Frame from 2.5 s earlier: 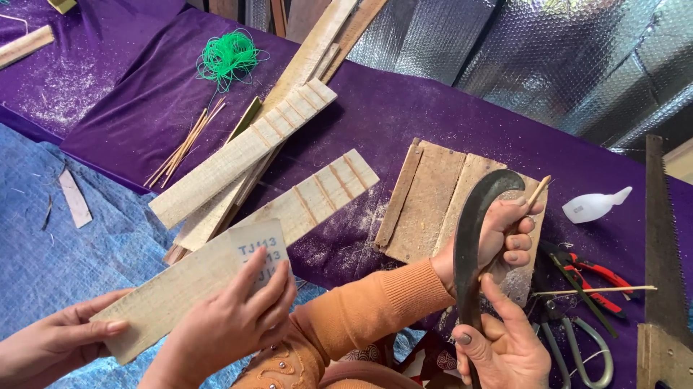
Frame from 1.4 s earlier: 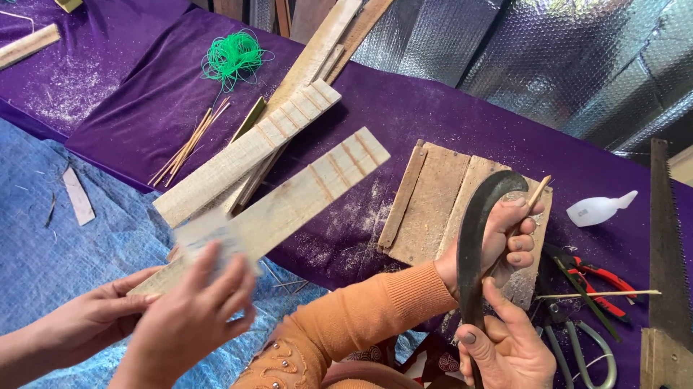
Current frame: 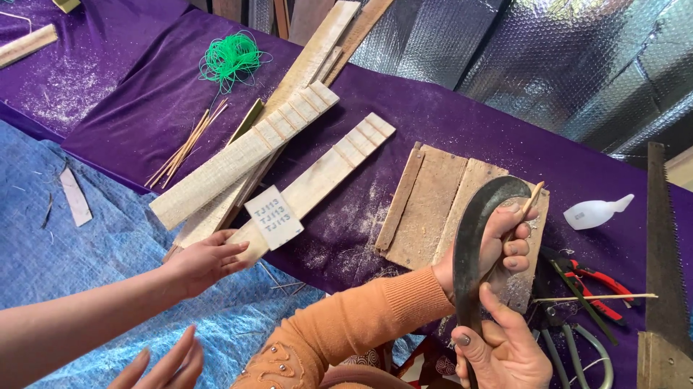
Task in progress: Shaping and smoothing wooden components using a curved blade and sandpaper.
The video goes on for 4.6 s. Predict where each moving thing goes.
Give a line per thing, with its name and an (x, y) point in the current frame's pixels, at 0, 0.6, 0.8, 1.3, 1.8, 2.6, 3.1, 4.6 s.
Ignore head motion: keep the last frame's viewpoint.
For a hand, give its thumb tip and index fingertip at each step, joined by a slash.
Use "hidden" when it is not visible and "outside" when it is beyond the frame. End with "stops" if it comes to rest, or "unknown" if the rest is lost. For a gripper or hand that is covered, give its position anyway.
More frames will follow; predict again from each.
curved sickle blade: (467, 257) (469, 261) (468, 260) (464, 259) (469, 259) (582, 301) (677, 285) (573, 257)
thin bamboo stick: (513, 230) (518, 231) (519, 232) (515, 234) (517, 240) (475, 237) (473, 241) (523, 282)
left hand: (522, 207)/(536, 212) (537, 210)/(546, 217) (537, 209)/(546, 217) (528, 213)/(540, 217) (529, 216)/(541, 223) (492, 214)/(506, 219) (480, 219)/(498, 220) (520, 288)/(534, 276)
right hand: (457, 325)/(484, 286) (458, 333)/(490, 285) (459, 332)/(490, 285) (458, 330)/(483, 288) (461, 328)/(483, 292) (579, 330)/(576, 350) (629, 383)/(629, 316) (581, 347)/(530, 367)

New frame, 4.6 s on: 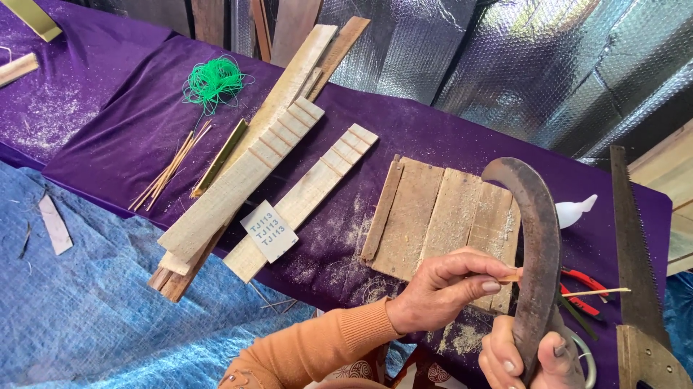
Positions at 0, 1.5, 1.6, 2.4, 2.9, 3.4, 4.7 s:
curved sickle blade: (542, 254) (536, 250) (538, 250) (528, 261) (513, 271) (526, 268) (540, 268)
thin bamboo stick: (498, 280) (502, 272) (503, 273) (501, 283) (501, 293) (503, 286) (510, 302)
left hand: (497, 287)/(508, 274) (496, 281)/(505, 266) (497, 282)/(506, 269) (495, 290)/(503, 279) (495, 295)/(502, 288) (497, 290)/(503, 283) (504, 306)/(511, 298)
right hand: (554, 338)/(511, 363) (550, 332)/(512, 299) (551, 333)/(516, 270) (540, 349)/(524, 274) (525, 365)/(512, 280) (540, 351)/(526, 282) (559, 361)/(551, 308)

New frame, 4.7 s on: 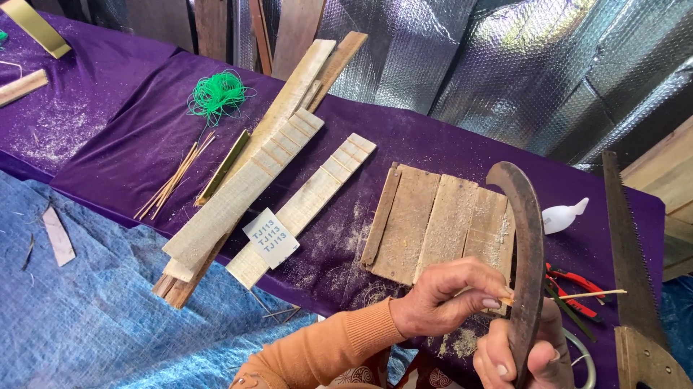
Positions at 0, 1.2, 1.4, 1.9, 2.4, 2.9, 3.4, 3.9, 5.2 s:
curved sickle blade: (530, 265) (532, 268) (527, 270) (511, 273) (501, 270) (493, 273) (477, 255) (550, 290) (548, 246)
thin bamboo stick: (502, 299) (501, 320) (500, 324) (506, 330) (500, 325) (484, 311) (468, 289) (435, 256) (478, 234)
left hand: (497, 303)/(503, 295) (490, 319)/(502, 311) (489, 321)/(498, 314) (491, 322)/(496, 313) (485, 309)/(491, 302) (486, 312)/(477, 271) (484, 299)/(487, 282) (454, 193)/(455, 203) (473, 243)/(480, 230)
right hand: (549, 354)/(540, 303) (550, 360)/(502, 308) (543, 361)/(499, 312) (529, 356)/(501, 293) (518, 354)/(490, 300) (502, 331)/(493, 284) (483, 308)/(475, 276) (555, 331)/(545, 296) (552, 325)/(534, 257)

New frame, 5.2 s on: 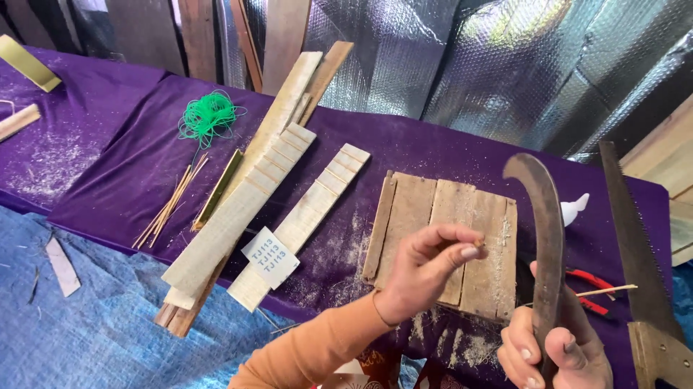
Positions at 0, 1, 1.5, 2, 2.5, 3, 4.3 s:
curved sickle blade: (550, 254) (505, 255) (521, 254) (493, 263) (479, 262) stops
thin bamboo stick: (478, 244) (492, 262) (496, 259) (470, 270) (456, 266) (421, 264) (417, 264)
left hand: (473, 254)/(479, 240) (491, 271)/(487, 263) (489, 272)/(490, 260) (469, 278)/(475, 268) (466, 273)/(469, 277) (471, 274)/(475, 273) (471, 274)/(473, 273)
right hand: (561, 339)/(536, 266) (520, 325)/(499, 259) (542, 336)/(508, 264) (513, 333)/(494, 269) (495, 329)/(485, 266) stops

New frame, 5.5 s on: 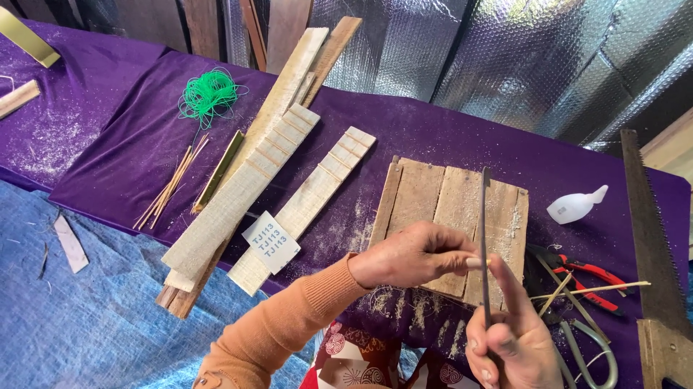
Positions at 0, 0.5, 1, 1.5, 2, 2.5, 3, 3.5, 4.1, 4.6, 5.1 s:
curved sickle blade: (484, 259) (493, 256) (480, 260) (484, 261) (495, 265) (496, 270) (506, 277) (490, 265) (486, 265) (498, 271) (490, 270)
thin bamboo stick: (449, 257) (452, 252) (448, 248) (455, 255) (467, 271) (471, 285) (471, 301) (453, 273) (427, 266) (429, 278) (472, 292)
left hand: (478, 264)/(482, 270) (472, 254)/(473, 263) (476, 251)/(469, 259) (478, 260)/(477, 267) (482, 275)/(483, 281) (485, 290)/(483, 297) (492, 313)/(496, 308) (483, 278)/(480, 285) (477, 275)/(471, 277) (486, 294)/(483, 291) (479, 290)/(476, 293)
right hand: (504, 334)/(495, 260) (501, 308)/(497, 251) (492, 312)/(490, 247) (496, 316)/(496, 257) (507, 320)/(506, 271) (509, 318)/(510, 288) (519, 318)/(518, 302) (504, 321)/(502, 267) (501, 323)/(499, 266) (513, 318)/(511, 294) (503, 312)/(498, 290)

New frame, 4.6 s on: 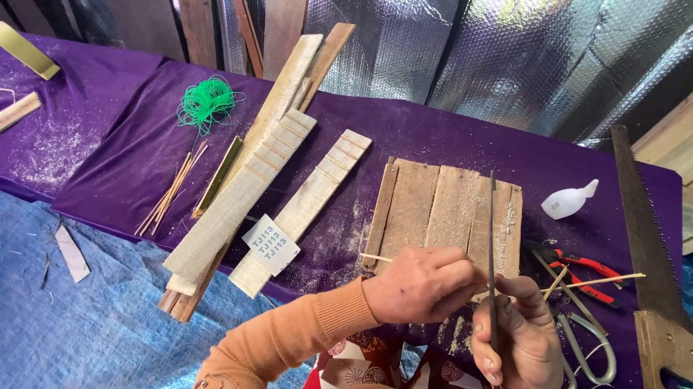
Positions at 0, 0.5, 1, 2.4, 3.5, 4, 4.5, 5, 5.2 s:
curved sickle blade: (492, 263) (484, 263) (482, 260) (477, 261) (517, 245) (490, 260) (499, 258) (509, 256) (505, 265)
thin bamboo stick: (424, 271) (467, 284) (418, 258) (425, 262) (435, 262) (426, 267) (479, 273) (454, 267) (461, 279)
left hand: (480, 285)/(476, 282) (474, 282)/(471, 284) (470, 265)/(469, 266) (471, 274)/(475, 276) (485, 281)/(496, 268) (478, 278)/(484, 278) (471, 248)/(486, 204) (315, 148)/(330, 140) (465, 288)/(475, 262)
right hand: (507, 308)/(505, 284) (498, 303)/(493, 282) (494, 305)/(490, 258) (489, 306)/(487, 265) (502, 287)/(493, 278) (503, 306)/(502, 274) (480, 278)/(481, 316) (486, 283)/(486, 311) (513, 298)/(506, 307)

